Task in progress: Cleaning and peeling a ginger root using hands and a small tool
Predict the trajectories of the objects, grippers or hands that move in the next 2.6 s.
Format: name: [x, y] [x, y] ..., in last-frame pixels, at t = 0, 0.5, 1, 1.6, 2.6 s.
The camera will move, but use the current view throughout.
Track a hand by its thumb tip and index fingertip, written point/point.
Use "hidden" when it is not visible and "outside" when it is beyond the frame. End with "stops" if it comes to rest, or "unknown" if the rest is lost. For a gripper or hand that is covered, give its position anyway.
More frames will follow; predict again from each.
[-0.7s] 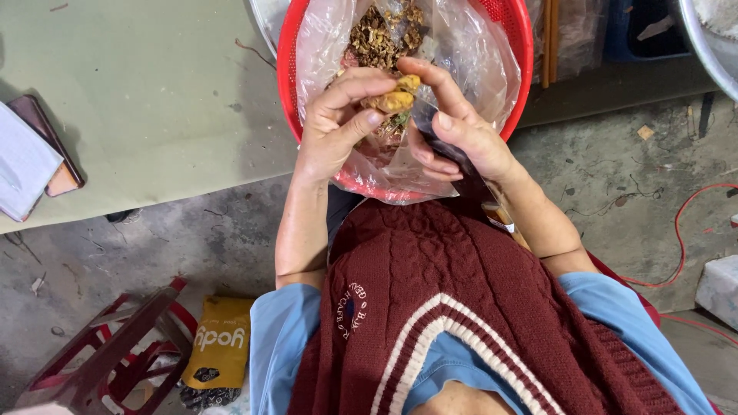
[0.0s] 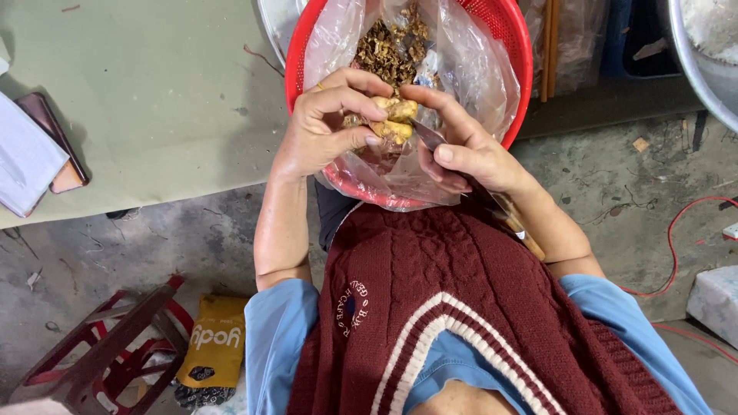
knobby yellow ginger root: [393, 119] [389, 120] [384, 101] [382, 94] [392, 69]
small knife with wooden handle: [482, 193] [481, 188] [475, 187] [472, 164] [463, 177]
left hand: [381, 137]/[380, 116] [379, 134]/[376, 118] [377, 123]/[379, 108] [372, 101]/[364, 60] [395, 87]/[373, 56]
right hand: [436, 154]/[405, 90] [427, 132]/[400, 94] [418, 146]/[401, 86] [438, 118]/[419, 64] [417, 134]/[417, 62]

